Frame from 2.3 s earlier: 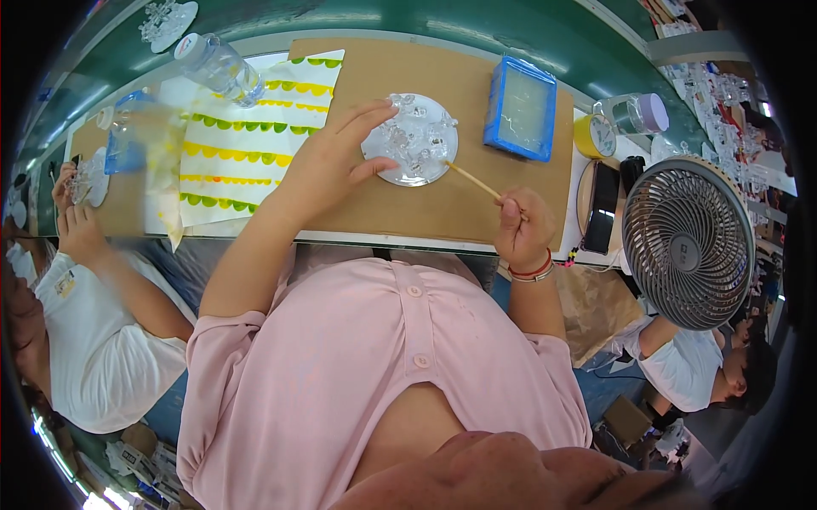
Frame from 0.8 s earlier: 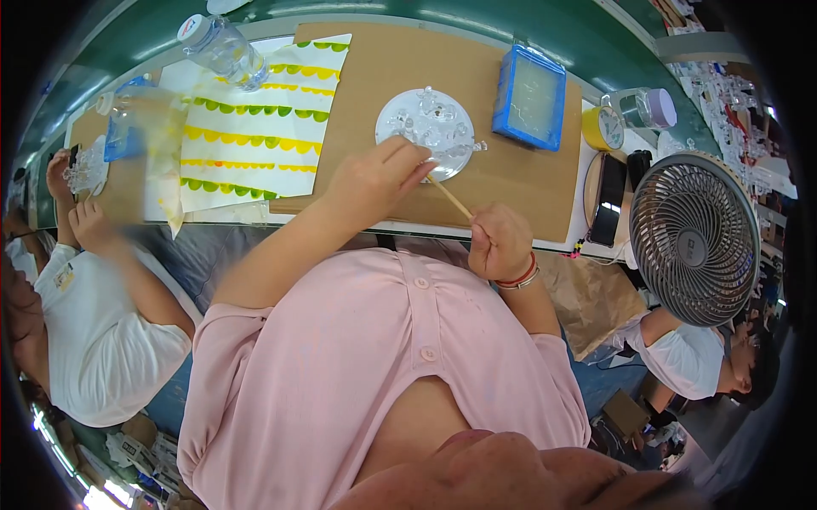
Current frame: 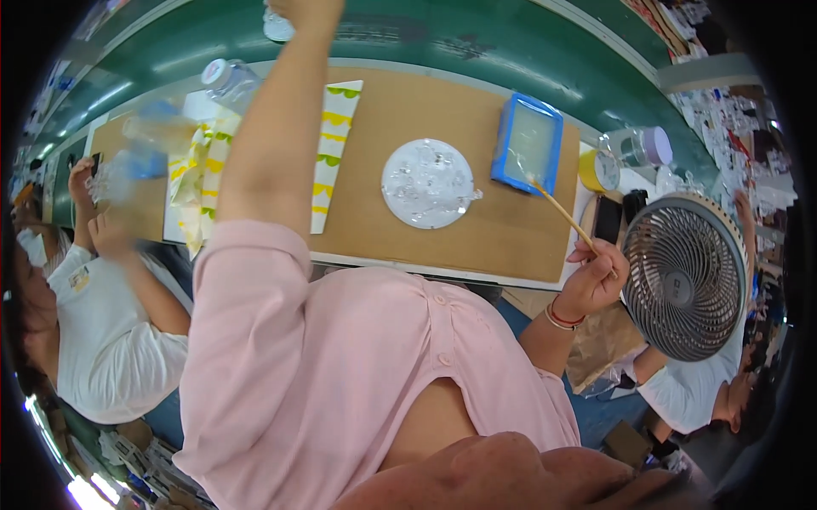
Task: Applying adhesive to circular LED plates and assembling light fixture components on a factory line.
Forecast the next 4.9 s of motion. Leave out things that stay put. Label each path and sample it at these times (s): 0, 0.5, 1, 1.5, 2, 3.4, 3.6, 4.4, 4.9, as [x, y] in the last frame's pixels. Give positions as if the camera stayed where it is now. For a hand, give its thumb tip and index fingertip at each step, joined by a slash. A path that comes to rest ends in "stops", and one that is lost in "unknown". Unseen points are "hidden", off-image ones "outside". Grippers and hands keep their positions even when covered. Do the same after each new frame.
white round plate with clear crystal parts: [428, 184] [428, 184] [428, 184] [425, 187] [422, 191] [431, 199] [430, 200] [431, 204] [434, 216]
white round plate with clear crystal parts: [280, 22] [392, 36] [364, 84] stops
thin wooden glue brush: [564, 214] [544, 186] [557, 198] [487, 230] [468, 238] [470, 245] [476, 249] [491, 241] [503, 262]
left hand: outside [374, 2]/outside [400, 171]/[405, 122] [411, 225]/[427, 185] [404, 211]/[415, 190] [431, 215]/[436, 207] [433, 216]/[437, 208] [433, 218]/[438, 210] [438, 215]/[444, 205]
right hand: [606, 258]/[598, 241] [571, 192]/[568, 194] [590, 214]/[583, 213] [509, 235]/[507, 235] [495, 244]/[495, 242] [495, 262]/[492, 263] [495, 265]/[494, 270] [513, 250]/[510, 251] [549, 295]/[538, 289]

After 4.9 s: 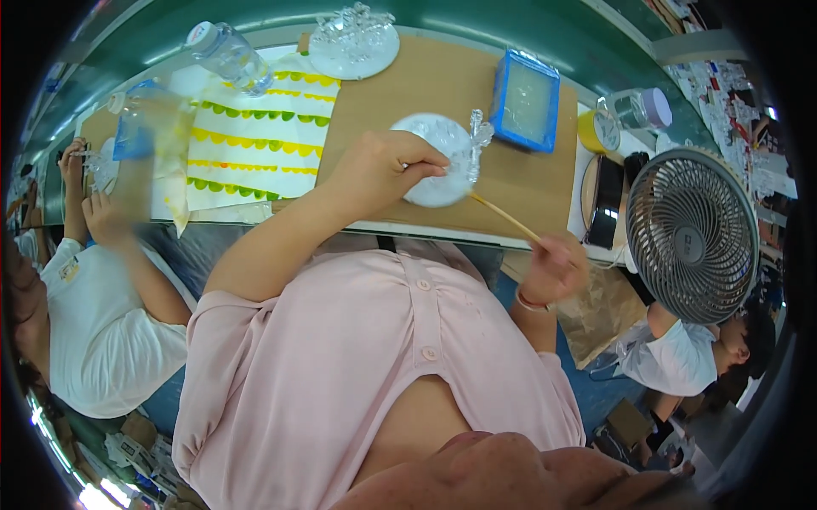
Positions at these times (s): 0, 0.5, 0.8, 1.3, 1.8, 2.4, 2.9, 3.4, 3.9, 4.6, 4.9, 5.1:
white round plate with clear crystal parts: [431, 158] [382, 20] outside [534, 16] stops
white round plate with clear crystal parts: [354, 46] [354, 46] [354, 46] [354, 45] [338, 68] [392, 151] [401, 155] [413, 155] stops
thin wooden glue brush: [507, 217] [559, 220] [553, 209] [571, 172] [541, 134] [540, 132] [544, 127] [548, 177] [457, 198] [447, 178] stops
left hand: [436, 167]/[442, 157] outside outside [328, 23]/[351, 19] [327, 24]/[341, 23] [387, 112]/[380, 94] [374, 133]/[373, 117] [385, 141]/[387, 122] [385, 140]/[384, 122] [389, 139]/[389, 126] stops
right hand: [558, 251]/[545, 246] [603, 271]/[613, 263] [604, 276]/[594, 255] [611, 210]/[607, 204] [566, 136]/[567, 139] [564, 133]/[565, 135] [571, 121]/[571, 128] [603, 208]/[600, 202] [472, 221]/[481, 220] [468, 192]/[474, 189] [466, 193]/[472, 190] [465, 200]/[468, 198]

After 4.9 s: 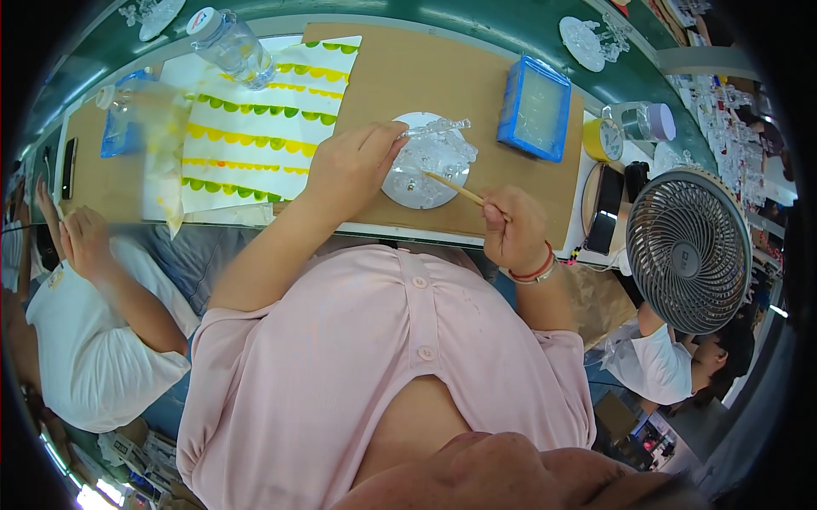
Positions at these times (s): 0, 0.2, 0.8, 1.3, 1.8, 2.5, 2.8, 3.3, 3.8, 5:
thin wooden glue brush: [460, 190] [462, 186] [459, 163] [426, 158] [427, 166] [466, 203] [480, 219] [503, 182] [494, 217] [509, 164]
right hand: [479, 203]/[485, 200] [476, 210]/[480, 208] [476, 185]/[481, 181] [431, 164]/[438, 164] [435, 182]/[437, 180] [488, 223]/[490, 221] [514, 238]/[513, 235] [525, 200]/[526, 197] [516, 240]/[514, 238] [540, 188]/[538, 181]

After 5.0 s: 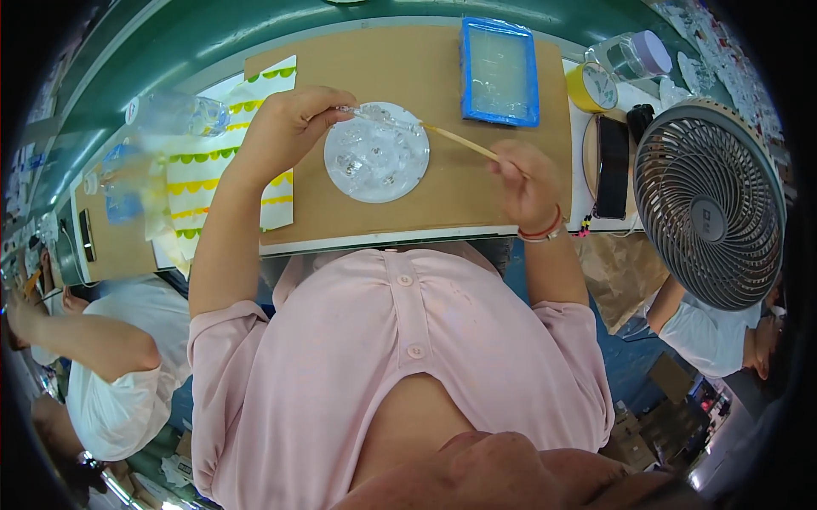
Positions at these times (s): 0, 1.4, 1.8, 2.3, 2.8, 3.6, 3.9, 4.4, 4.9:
white round plate with clear crystal parts: [377, 152] [385, 148] [384, 150] [384, 154] [382, 162] [385, 174] stops
thin wooden glue brush: [468, 144] [462, 174] [463, 178] [462, 182] [445, 209] [457, 167] [457, 187] [456, 153] [460, 202]
left hand: [341, 113]/[345, 100] [405, 189]/[399, 150] [405, 182]/[398, 150] [400, 187]/[395, 159] [382, 205]/[384, 175] [369, 220]/[378, 195] [364, 213]/[377, 189] [363, 210]/[366, 194] [364, 207]/[367, 191]
right hand: [509, 163]/[508, 155] [482, 176]/[484, 175] [485, 193]/[486, 193] [482, 194]/[487, 195] [461, 220]/[467, 220] [473, 181]/[481, 182] [473, 204]/[476, 204] [477, 164]/[480, 164] [477, 224]/[484, 224]

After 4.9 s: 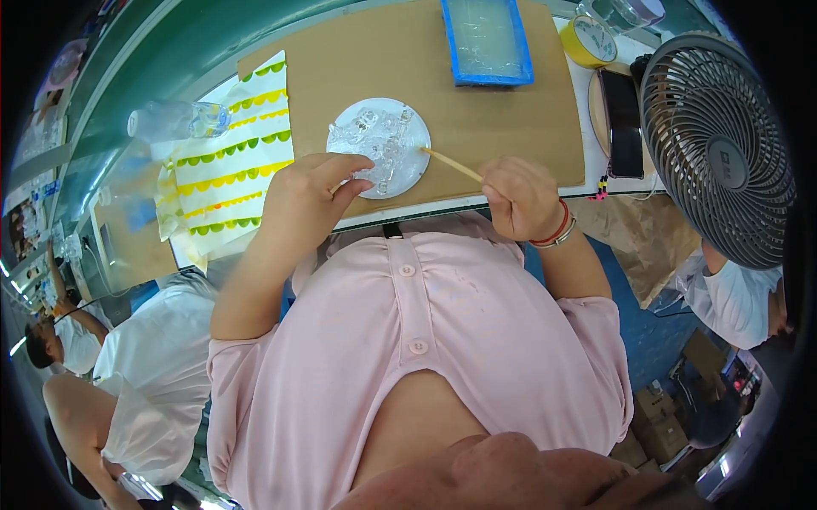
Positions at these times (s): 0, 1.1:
thin wooden glue brush: [458, 167] [459, 135]
left hand: [364, 184]/[365, 167] [339, 183]/[351, 175]
right hand: [479, 189]/[485, 188] [483, 141]/[487, 139]

